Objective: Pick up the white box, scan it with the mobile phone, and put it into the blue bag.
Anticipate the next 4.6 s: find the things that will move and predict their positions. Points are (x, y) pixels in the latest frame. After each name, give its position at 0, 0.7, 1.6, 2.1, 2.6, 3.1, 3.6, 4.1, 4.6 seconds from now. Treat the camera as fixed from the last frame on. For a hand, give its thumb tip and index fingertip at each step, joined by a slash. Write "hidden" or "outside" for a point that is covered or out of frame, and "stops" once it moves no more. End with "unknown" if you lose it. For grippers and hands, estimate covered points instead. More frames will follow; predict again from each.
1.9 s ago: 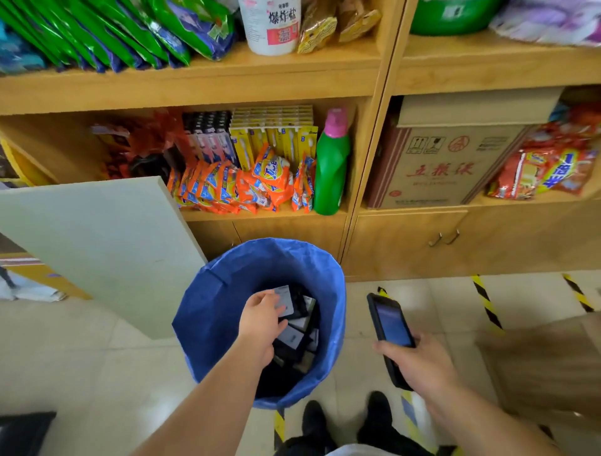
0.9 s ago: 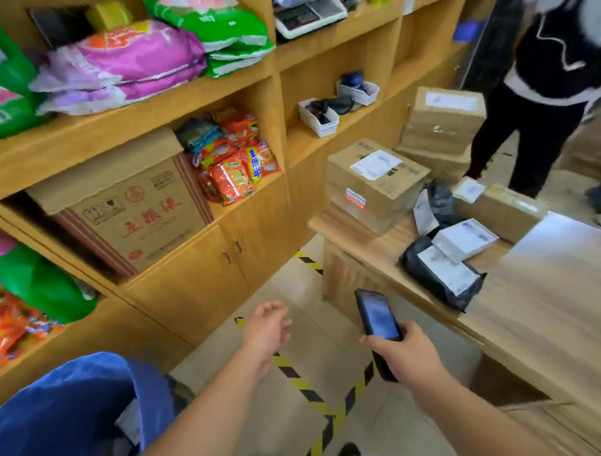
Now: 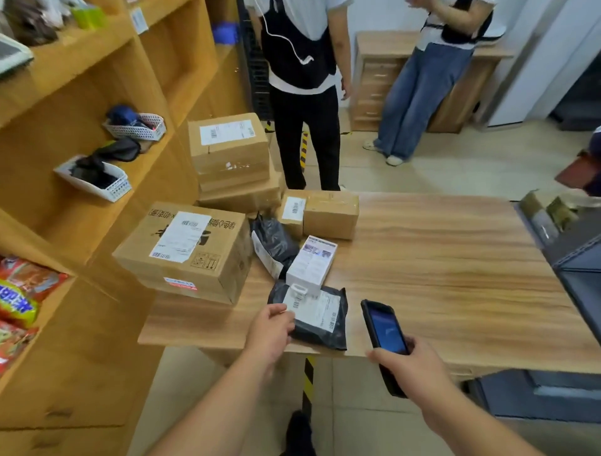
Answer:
black mobile phone: (388, 342) (404, 302) (408, 281) (394, 272) (376, 252) (369, 249) (365, 252) (371, 251) (393, 262)
white box: (312, 263) (317, 255) (317, 257) (319, 254) (307, 237) (303, 234) (303, 230) (303, 230) (305, 255)
left hand: (288, 312)/(285, 306) (325, 268)/(312, 259) (328, 271)/(305, 253) (320, 252)/(307, 251) (299, 230)/(305, 237) (293, 229)/(302, 236) (295, 224)/(303, 233) (294, 226)/(303, 232) (301, 260)/(308, 260)
right hand: (365, 353)/(385, 341) (386, 303)/(405, 300) (394, 282)/(409, 283) (381, 275)/(394, 276) (367, 255)/(371, 259) (361, 251)/(361, 259) (357, 254)/(355, 262) (363, 254)/(362, 261) (392, 269)/(382, 273)

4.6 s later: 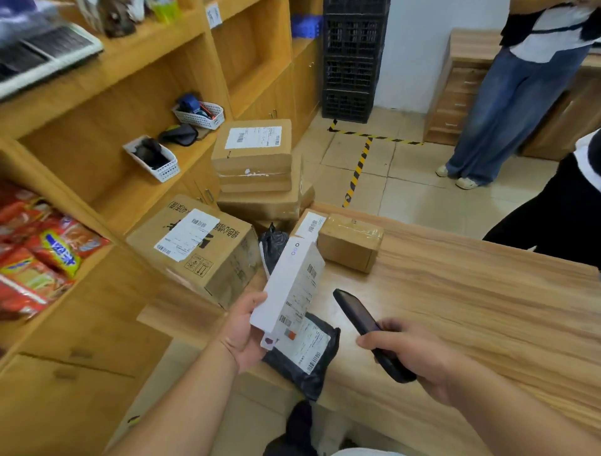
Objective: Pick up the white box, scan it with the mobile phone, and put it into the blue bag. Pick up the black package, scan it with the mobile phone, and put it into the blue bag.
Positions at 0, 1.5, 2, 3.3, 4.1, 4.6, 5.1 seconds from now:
black mobile phone: (371, 333) outside outside outside outside outside outside
white box: (288, 288) outside outside outside hidden hidden hidden
left hand: (272, 297)/(290, 293) outside outside outside outside outside outside
right hand: (357, 346)/(360, 338) outside outside outside outside outside outside

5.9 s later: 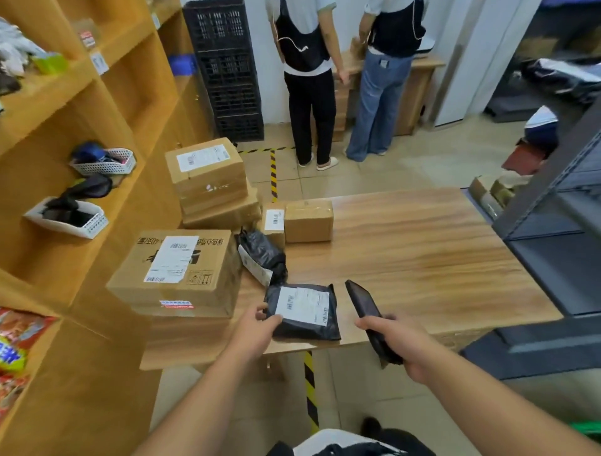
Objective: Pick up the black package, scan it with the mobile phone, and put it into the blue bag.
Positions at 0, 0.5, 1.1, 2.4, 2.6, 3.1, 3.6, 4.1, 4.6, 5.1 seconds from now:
black mobile phone: (370, 319) (368, 279) (356, 270) (349, 271) (352, 265) (361, 263) (365, 262) (373, 263) (354, 260) (292, 353)
flat black package with white label: (302, 310) (304, 310) (301, 317) (310, 300) (309, 298) (299, 270) (303, 268) (304, 274) (280, 304) (215, 435)
left hand: (278, 311)/(265, 300) (285, 287)/(271, 284) (276, 304)/(260, 303) (286, 294)/(285, 293) (287, 284)/(287, 286) (285, 242)/(288, 242) (290, 235)/(294, 235) (283, 247)/(289, 247) (250, 298)/(253, 297) outside
right hand: (353, 322)/(367, 324) (356, 283)/(365, 284) (345, 276)/(355, 274) (344, 282)/(352, 275) (344, 275)/(353, 266) (362, 277)/(363, 264) (369, 275)/(369, 261) (375, 278)/(373, 262) (348, 273)/(354, 268) (287, 379)/(302, 364)

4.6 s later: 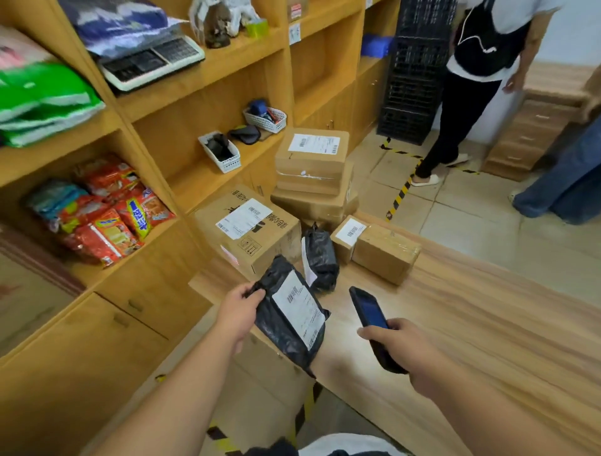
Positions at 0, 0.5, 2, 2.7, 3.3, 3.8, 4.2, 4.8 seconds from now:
black mobile phone: (377, 325) (244, 363) outside outside outside outside outside (272, 421)
flat black package with white label: (290, 312) (168, 373) outside outside outside hidden hidden hidden
left hand: (261, 290)/(265, 290) (112, 370)/(122, 371) outside outside outside outside outside/(8, 453) (198, 358)/(203, 348)
right hand: (358, 333)/(374, 334) (225, 380)/(248, 379) outside outside outside outside outside (244, 421)/(273, 423)

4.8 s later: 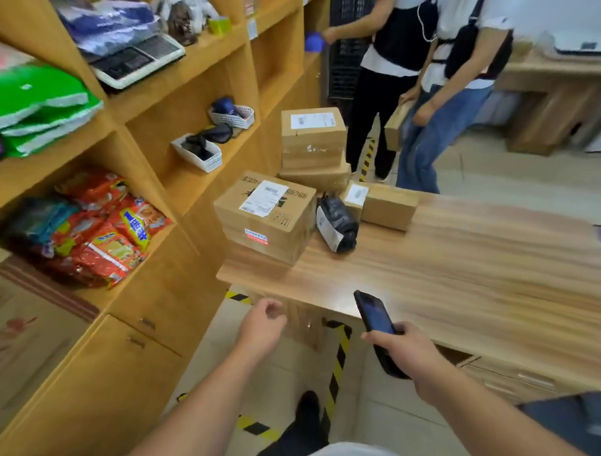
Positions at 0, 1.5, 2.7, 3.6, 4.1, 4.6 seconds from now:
black mobile phone: (380, 330) (431, 253) (430, 244) (428, 235) (425, 234) (429, 240)
small bulky black package with white label: (336, 223) (342, 212) (355, 223) (361, 204) (361, 203) (361, 210)
left hand: (281, 316)/(281, 307) (352, 233)/(358, 216) (361, 213)/(351, 205) (365, 190)/(351, 192) (365, 189)/(350, 191) (365, 196)/(351, 197)
right hand: (359, 336)/(379, 335) (416, 252)/(431, 257) (418, 250)/(433, 249) (425, 245)/(432, 237) (424, 245)/(430, 238) (426, 252)/(433, 244)

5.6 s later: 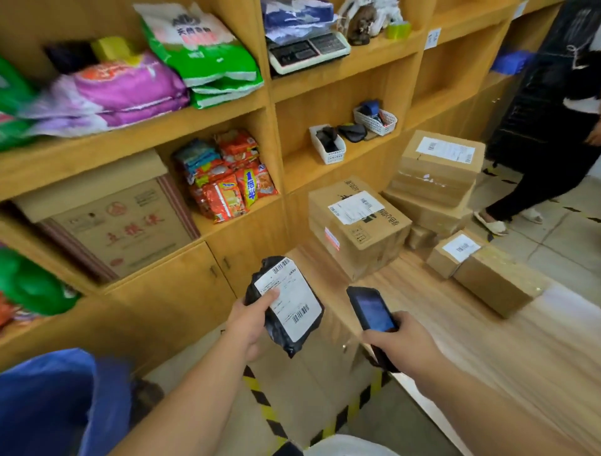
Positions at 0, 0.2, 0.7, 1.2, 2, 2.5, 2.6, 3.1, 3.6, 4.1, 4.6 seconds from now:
black mobile phone: (377, 322) (306, 331) (142, 372) (65, 368) outside outside outside outside (108, 346) (260, 357) (379, 364)
small bulky black package with white label: (286, 304) (226, 329) (75, 416) outside outside outside outside hidden hidden hidden hidden
left hand: (279, 292)/(272, 292) (213, 315)/(207, 319) (44, 419)/(48, 421) outside outside outside outside outside (30, 374)/(22, 361) (188, 337)/(183, 318) (308, 310)/(304, 291)
right hand: (357, 338)/(377, 328) (287, 347)/(307, 339) (117, 396)/(144, 382) (41, 395)/(74, 370) outside outside outside outside (81, 363)/(115, 351) (236, 365)/(267, 359) (354, 359)/(378, 368)

